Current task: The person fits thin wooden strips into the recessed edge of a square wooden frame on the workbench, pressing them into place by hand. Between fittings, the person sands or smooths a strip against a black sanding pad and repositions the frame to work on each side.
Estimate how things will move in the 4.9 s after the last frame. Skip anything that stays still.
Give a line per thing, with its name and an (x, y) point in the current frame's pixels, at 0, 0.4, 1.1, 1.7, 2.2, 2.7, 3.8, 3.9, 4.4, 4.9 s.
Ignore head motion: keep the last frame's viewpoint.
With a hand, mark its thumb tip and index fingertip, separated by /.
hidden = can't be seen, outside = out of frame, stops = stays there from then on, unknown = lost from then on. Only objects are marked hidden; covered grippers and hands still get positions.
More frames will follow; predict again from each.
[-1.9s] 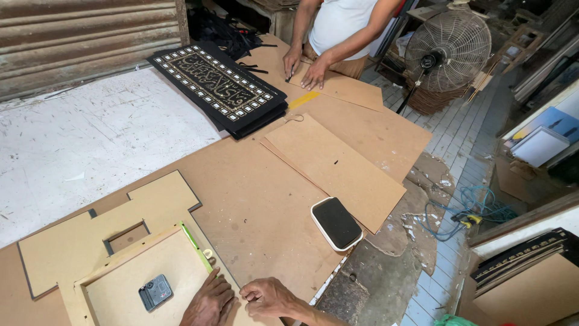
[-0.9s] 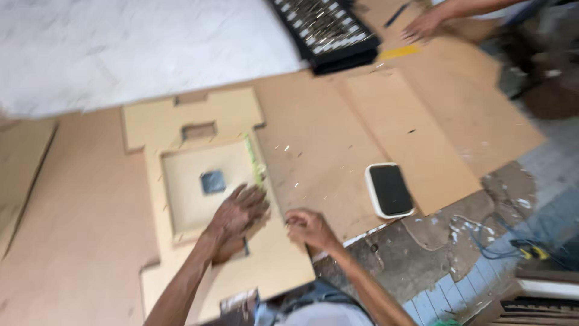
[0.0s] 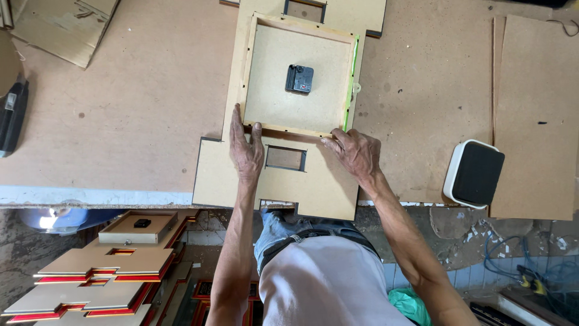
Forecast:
red and gold wall clock frame with green-edged wooden back box: (297, 92) (296, 93) (305, 77) (325, 69) (323, 75) (311, 93) (341, 193) (388, 234) outside outside
left hand: (259, 124)/(237, 106) (261, 122)/(239, 103) (270, 109)/(235, 94) (272, 101)/(248, 75) (265, 90)/(249, 60) (270, 114)/(251, 87) (291, 215)/(308, 214) (332, 227)/(352, 228) outside outside/(411, 319)
right hand: (324, 142)/(335, 132) (321, 139)/(333, 129) (324, 146)/(341, 119) (331, 159)/(345, 122) (322, 161)/(337, 124) (255, 211)/(273, 159) outside/(309, 294) outside/(362, 321) outside outside

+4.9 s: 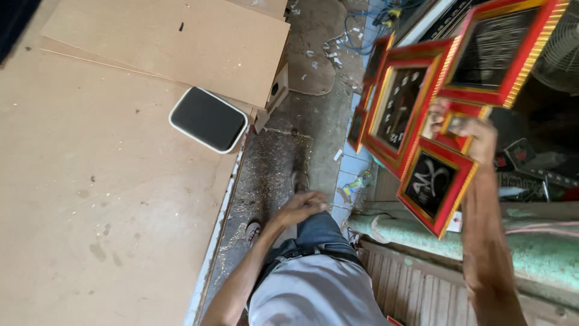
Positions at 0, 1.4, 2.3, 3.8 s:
red and gold wall clock frame with green-edged wooden back box: (421, 113) (295, 70) (284, 73) (284, 73)
left hand: (327, 208)/(329, 196) (289, 204)/(285, 212) (271, 193)/(268, 191) outside
right hand: (462, 131)/(450, 116) (272, 88)/(263, 85) (312, 137)/(308, 130) outside

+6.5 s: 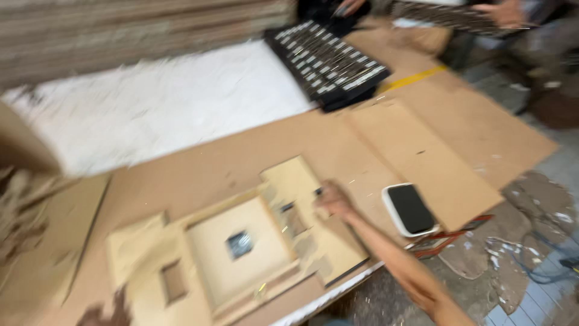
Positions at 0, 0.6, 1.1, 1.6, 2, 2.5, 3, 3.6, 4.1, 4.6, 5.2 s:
red and gold wall clock frame with wooden back box: (237, 246) (251, 249) stops
curled brown paper strip: hidden hidden hidden hidden hidden (364, 248) (375, 247) (384, 239) (394, 239) (402, 236) (402, 237)
right hand: (312, 202)/(317, 193) (342, 227)/(348, 214) (346, 252)/(352, 241) (289, 259)/(294, 227) (294, 265)/(289, 246) (366, 259)/(356, 231) (383, 245)/(379, 237) (395, 245)/(399, 232) (397, 240)/(400, 229) (405, 235)/(409, 230) (409, 243)/(414, 237)

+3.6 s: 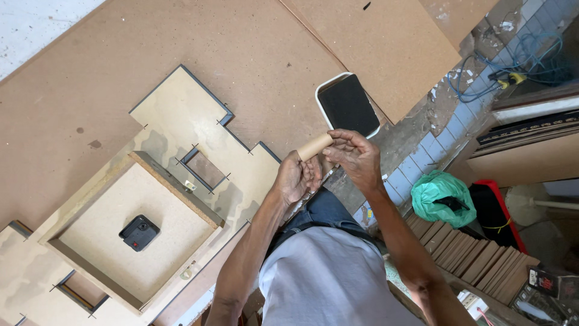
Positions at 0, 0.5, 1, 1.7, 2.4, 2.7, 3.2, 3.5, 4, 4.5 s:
curled brown paper strip: (315, 147) (328, 141) (337, 133) (337, 138) (341, 106) (335, 112) (340, 117) (337, 118) (336, 116) (330, 103)
left hand: (307, 153)/(316, 168) (321, 150)/(322, 152) (329, 139)/(333, 136) (332, 146)/(337, 119) (333, 104)/(333, 85) (331, 115)/(323, 90) (338, 113)/(325, 104) (330, 111)/(325, 93) (329, 113)/(318, 100) (327, 107)/(319, 93)
right hand: (328, 152)/(332, 133) (330, 146)/(334, 128) (340, 133)/(344, 123) (345, 140)/(350, 131) (356, 118)/(357, 117) (349, 121)/(352, 117) (357, 125)/(358, 123) (350, 133)/(356, 131) (351, 131)/(361, 114) (324, 169)/(335, 117)

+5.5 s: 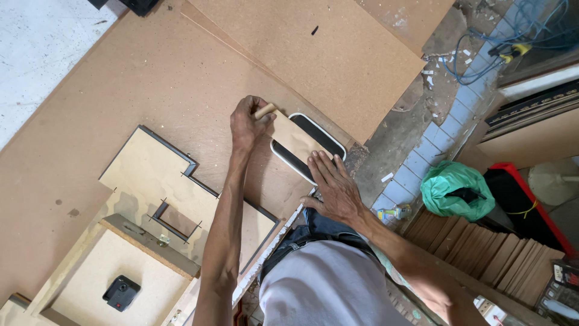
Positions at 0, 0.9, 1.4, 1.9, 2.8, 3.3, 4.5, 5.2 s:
curled brown paper strip: (291, 136) (288, 135) (311, 151) (335, 172) (354, 180) (334, 172) (187, 283) (187, 279)
left hand: (275, 114)/(264, 106) (326, 194)/(314, 135) (325, 193)/(313, 135) (330, 192)/(320, 140) (341, 163)/(314, 136) (325, 163)/(313, 121) (154, 319)/(148, 325) (153, 315)/(146, 320)
right hand: (300, 201)/(312, 157) (321, 168)/(335, 160) (330, 171)/(343, 172) (363, 199)/(369, 201) (378, 197)/(383, 199) (349, 176)/(349, 172) (219, 245)/(222, 238) (218, 237)/(221, 231)

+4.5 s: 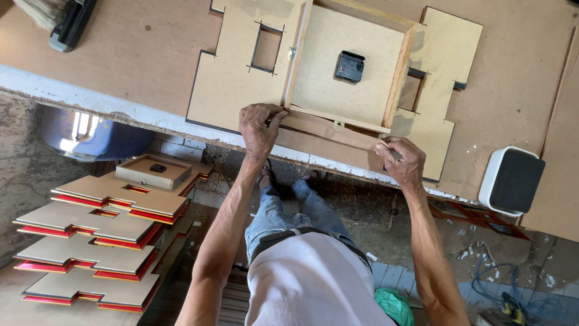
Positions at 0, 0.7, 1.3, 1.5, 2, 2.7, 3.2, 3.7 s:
left hand: (287, 113)/(281, 111) (292, 111)/(282, 106) (286, 109)/(280, 106) (286, 109)/(279, 107) (285, 112)/(278, 109) (292, 118)/(281, 101) (287, 119)/(291, 108) (310, 127)/(313, 106)
right hand: (376, 146)/(381, 146) (380, 142)/(384, 142) (379, 141)/(384, 141) (379, 142)/(384, 141) (380, 139)/(385, 140) (361, 138)/(371, 121) (371, 138)/(373, 131) (348, 133)/(356, 117)

